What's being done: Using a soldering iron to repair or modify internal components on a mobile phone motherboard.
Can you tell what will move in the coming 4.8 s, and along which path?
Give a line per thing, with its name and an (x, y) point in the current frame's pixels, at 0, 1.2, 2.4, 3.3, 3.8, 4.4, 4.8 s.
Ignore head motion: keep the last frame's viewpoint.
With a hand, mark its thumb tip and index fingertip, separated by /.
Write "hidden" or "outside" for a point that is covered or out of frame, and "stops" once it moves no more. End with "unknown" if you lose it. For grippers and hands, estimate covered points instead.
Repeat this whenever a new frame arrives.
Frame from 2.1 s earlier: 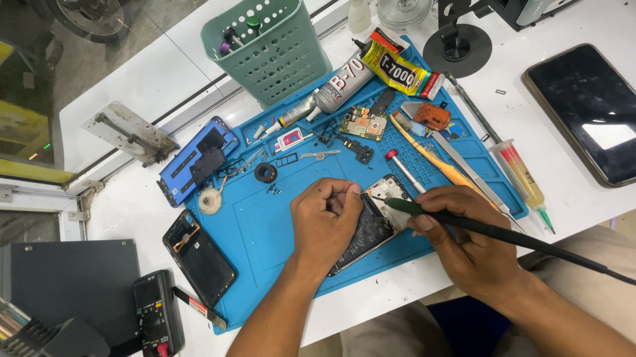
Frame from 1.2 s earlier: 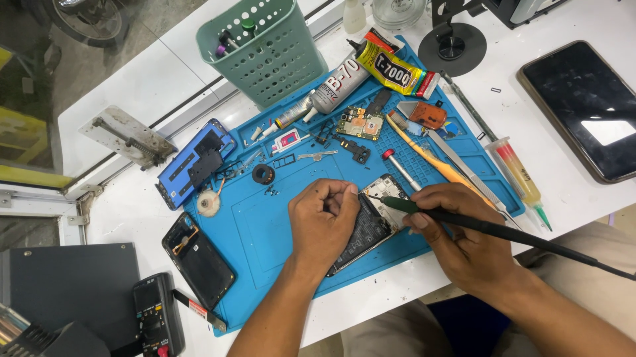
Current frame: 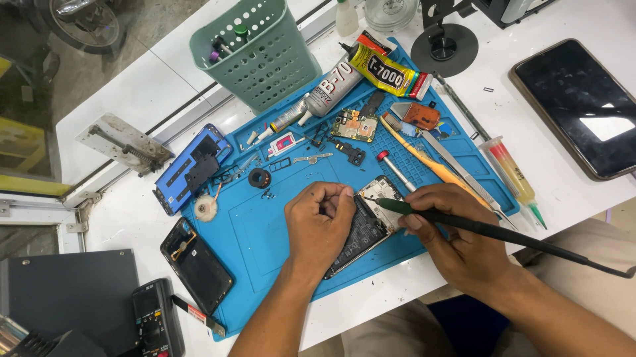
black soldering iron with green collar: (473, 226) (476, 227) (475, 229) (473, 228) (466, 243) (456, 261) (454, 269)
right hand: (411, 218)/(412, 205) (411, 219)/(410, 207) (409, 219)/(412, 207) (407, 218)/(411, 208) (415, 229)/(410, 231) (413, 235)/(404, 244) (411, 240)/(403, 248)

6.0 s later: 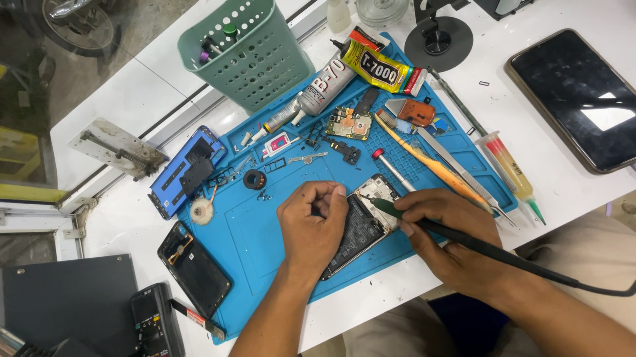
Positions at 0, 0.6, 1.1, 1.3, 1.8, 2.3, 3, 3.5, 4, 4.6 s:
black soldering iron with green collar: (460, 237) (467, 225) stops
right hand: (403, 224)/(404, 220) (402, 218)/(405, 207) stops

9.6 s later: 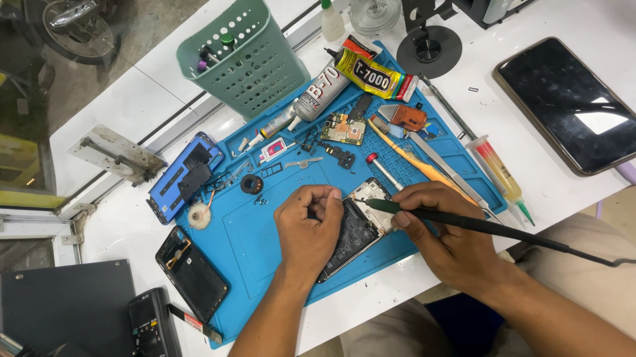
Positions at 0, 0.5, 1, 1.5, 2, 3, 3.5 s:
black soldering iron with green collar: (459, 221) (460, 222) (460, 221) (461, 222) (458, 221) (438, 216) (438, 212)

